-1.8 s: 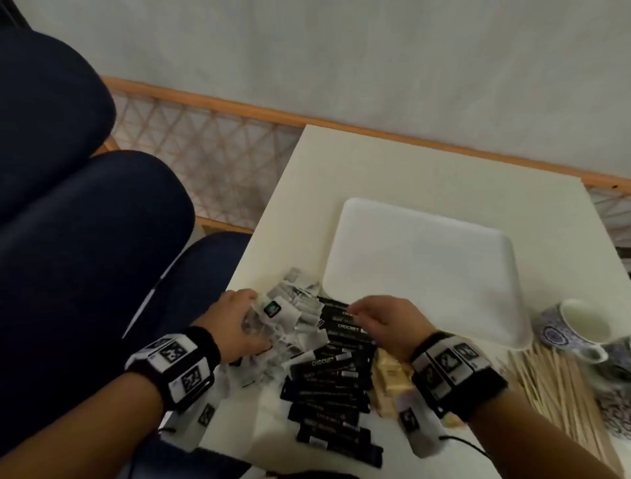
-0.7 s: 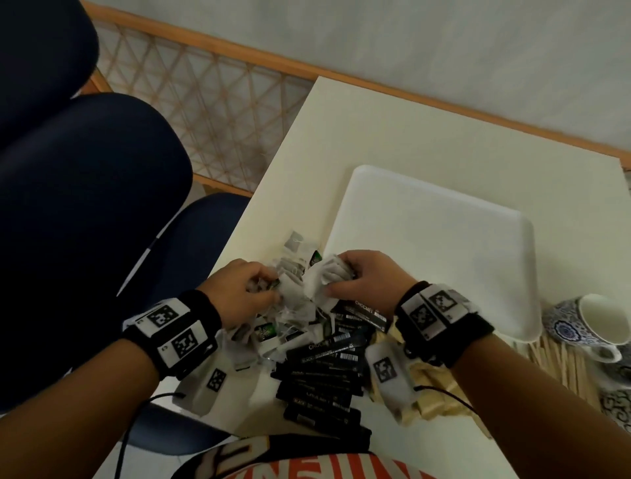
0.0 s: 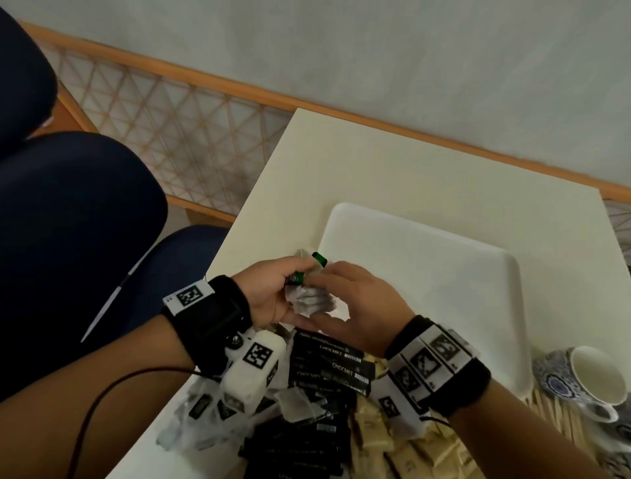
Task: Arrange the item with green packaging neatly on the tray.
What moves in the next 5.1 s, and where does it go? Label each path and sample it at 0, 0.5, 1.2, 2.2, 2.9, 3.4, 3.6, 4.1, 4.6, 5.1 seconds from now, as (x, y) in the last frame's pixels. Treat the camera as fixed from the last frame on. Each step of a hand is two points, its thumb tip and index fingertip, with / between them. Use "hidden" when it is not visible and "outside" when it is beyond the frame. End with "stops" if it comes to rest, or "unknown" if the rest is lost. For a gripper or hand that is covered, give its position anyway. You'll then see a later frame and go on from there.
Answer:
first bunch of green-tagged tea bags: (310, 288) (314, 276) (307, 233) (329, 237) (321, 236) (326, 232) (327, 232) (330, 224) (334, 237) (324, 235)
white tea bag with green tag: hidden (324, 254) (361, 212) (349, 195) stops
white tea bag with green tag: hidden hidden hidden (331, 211) (368, 202) (371, 205) (371, 205) (370, 198) (370, 198) hidden
left hand: (320, 261)/(336, 286) (332, 263)/(333, 275) (318, 214)/(325, 217) (341, 223)/(341, 226) (327, 225)/(334, 214) (327, 224)/(333, 209) (330, 224)/(336, 210) (330, 228)/(336, 202) (344, 230)/(337, 226) (331, 243)/(334, 232)
right hand: (310, 315)/(300, 283) (337, 251)/(338, 252) (371, 207)/(363, 204) (337, 203)/(333, 201) (377, 196)/(366, 193) (380, 196)/(371, 194) (380, 195)/(374, 190) (340, 224)/(340, 219) (341, 217)/(343, 218) (344, 213)/(339, 206)

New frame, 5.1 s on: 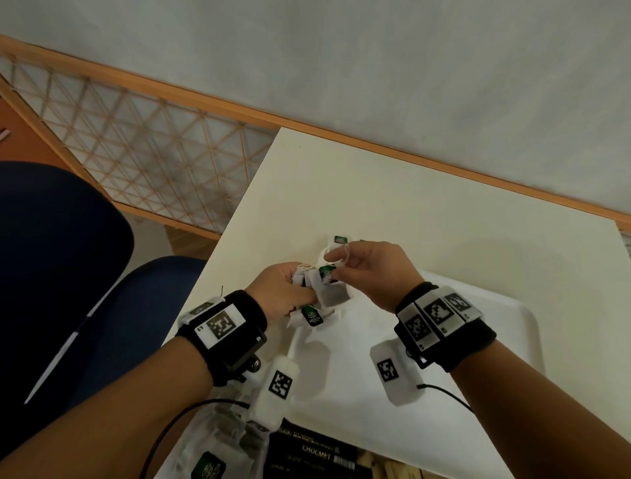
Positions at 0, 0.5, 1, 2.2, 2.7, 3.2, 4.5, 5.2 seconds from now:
first bunch of green-tagged tea bags: (310, 294) (295, 286) (294, 283) (295, 286) (296, 281) (285, 275) (322, 294) (309, 304)
white tea bag with green tag: (331, 284) (354, 265) (336, 248) (332, 257) stops
white tea bag with green tag: hidden (314, 314) (314, 314) (314, 314) (314, 314) (323, 297) (356, 251) (361, 255)
left hand: (318, 303)/(321, 289) (294, 293)/(302, 276) (294, 290)/(300, 271) (305, 288)/(308, 268) (306, 284)/(311, 265) (296, 278)/(299, 257) (321, 309)/(333, 279) (314, 318)/(323, 288)
right hand: (333, 270)/(327, 262) (363, 251)/(344, 242) (349, 241)/(340, 228) (375, 252)/(370, 252) (347, 267)/(342, 255) (323, 297)/(313, 286) (364, 240)/(356, 238) (354, 245)/(349, 238)

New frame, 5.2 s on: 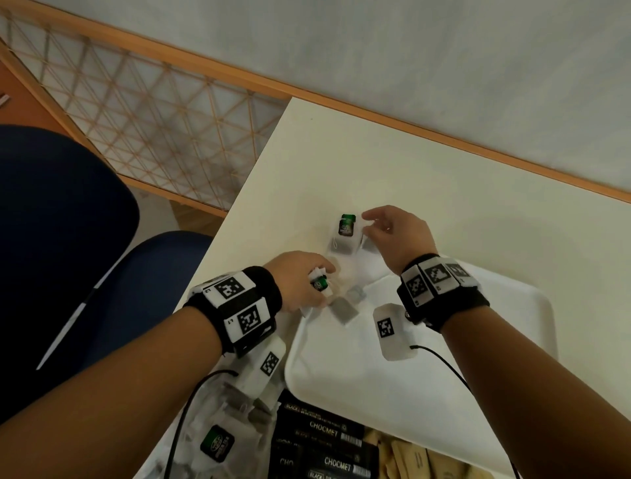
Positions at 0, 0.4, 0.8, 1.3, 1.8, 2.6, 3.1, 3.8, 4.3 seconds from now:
first bunch of green-tagged tea bags: (319, 283) (324, 284) (326, 286) (329, 269) (325, 268) (329, 278) (319, 265) (330, 265) (299, 241)
white tea bag with green tag: (345, 307) (344, 312) (347, 306) (355, 274) (354, 284) (352, 290) (371, 254) (375, 238) (378, 227)
left hand: (324, 298)/(333, 268) (335, 301)/(341, 274) (333, 303)/(341, 279) (352, 284)/(345, 277) (333, 273)/(343, 275) (350, 283)/(345, 289) (320, 267)/(338, 259) (340, 265)/(339, 264) (300, 235)/(310, 231)
right hand: (367, 225)/(362, 217) (345, 304)/(352, 297) (354, 306)/(344, 287) (360, 282)/(353, 254) (365, 282)/(335, 264) (357, 287)/(347, 285) (385, 248)/(365, 236) (368, 228)/(364, 222) (354, 254)/(344, 248)

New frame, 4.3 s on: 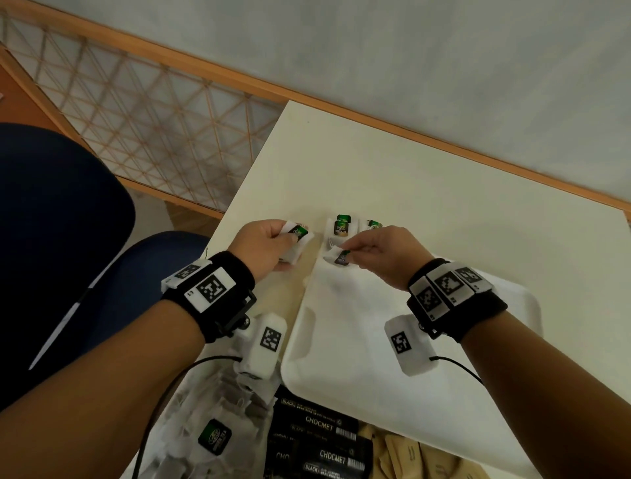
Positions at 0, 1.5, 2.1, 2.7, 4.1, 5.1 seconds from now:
first bunch of green-tagged tea bags: (296, 240) (339, 247) stops
white tea bag with green tag: (337, 257) (368, 247) stops
second bunch of white tea bags: hidden hidden hidden (228, 413) (221, 410) (265, 268)
white tea bag with green tag: hidden hidden hidden hidden (287, 412) (335, 287)
left hand: (297, 234)/(307, 230) (322, 237)/(314, 207) (322, 255)/(323, 224) (216, 430)/(223, 379) (246, 430)/(264, 383) (291, 271)/(293, 247)
right hand: (349, 253)/(339, 247) (378, 261)/(398, 241) (376, 263)/(387, 257) (246, 415)/(247, 372) (305, 377)/(299, 379) (346, 272)/(336, 270)

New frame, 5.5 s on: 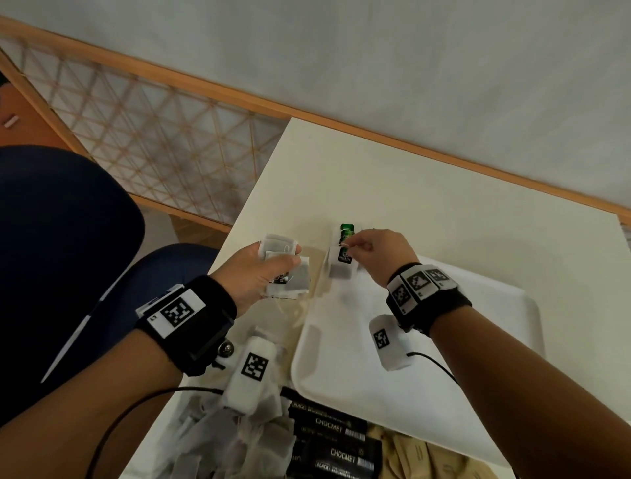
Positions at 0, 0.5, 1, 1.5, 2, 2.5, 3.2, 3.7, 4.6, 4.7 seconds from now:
second bunch of white tea bags: (284, 267) (302, 275) (305, 286) (306, 285) (282, 284) (278, 277) (276, 278) (276, 278) (265, 280) (265, 280)
white tea bag with green tag: hidden (305, 282) (330, 289) (329, 307) (338, 331) (338, 329) (341, 326) (363, 293) (369, 259) hidden
left hand: (297, 257)/(302, 250) (312, 253)/(323, 255) (318, 260)/(329, 270) (321, 267)/(334, 277) (292, 266)/(302, 276) (289, 258)/(300, 269) (287, 261)/(298, 269) (287, 260)/(298, 269) (277, 263)/(287, 271) (276, 263)/(287, 271)
right hand: (353, 246)/(343, 244) (337, 294)/(321, 275) (324, 293)/(316, 271) (349, 287)/(341, 282) (353, 324)/(339, 309) (348, 346)/(345, 345) (349, 338)/(351, 337) (368, 272)/(375, 259) (368, 250)/(359, 239) (343, 268)/(327, 265)

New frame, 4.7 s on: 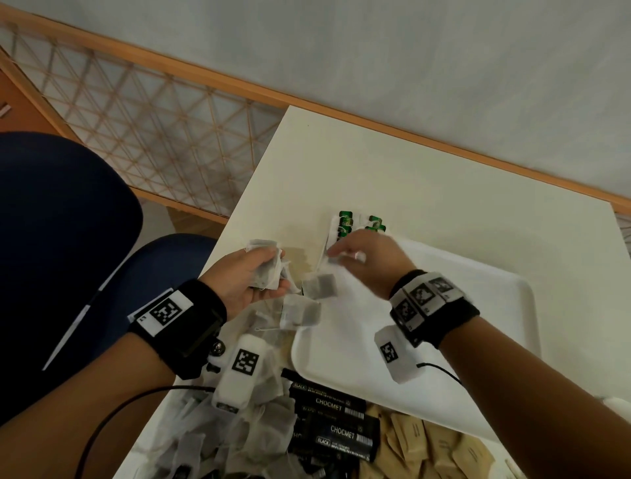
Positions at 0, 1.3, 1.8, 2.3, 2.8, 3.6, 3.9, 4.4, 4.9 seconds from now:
second bunch of white tea bags: (265, 265) (266, 269) (263, 267) (265, 268) (277, 270) (294, 272) (287, 268) (295, 267) (301, 272)
white tea bag with green tag: (319, 286) (342, 257) (337, 252) (337, 254) (337, 254) (337, 254) (337, 254) (337, 254) hidden
white tea bag with green tag: (301, 312) (301, 312) (301, 312) (293, 313) (328, 294) (335, 271) (372, 264) (367, 255) hidden
left hand: (276, 248)/(286, 256) (275, 251)/(288, 259) (273, 249)/(286, 258) (275, 250)/(286, 257) (286, 255)/(297, 263) (319, 266)/(316, 264) (292, 255)/(307, 261) (303, 259)/(310, 259) (325, 257)/(327, 260)
right hand: (342, 254)/(327, 250) (354, 247)/(333, 231) (347, 238)/(333, 221) (284, 329)/(301, 302) (339, 280)/(318, 268) (340, 265)/(328, 239) (386, 257)/(354, 230) (373, 246)/(352, 198) (323, 276)/(318, 252)

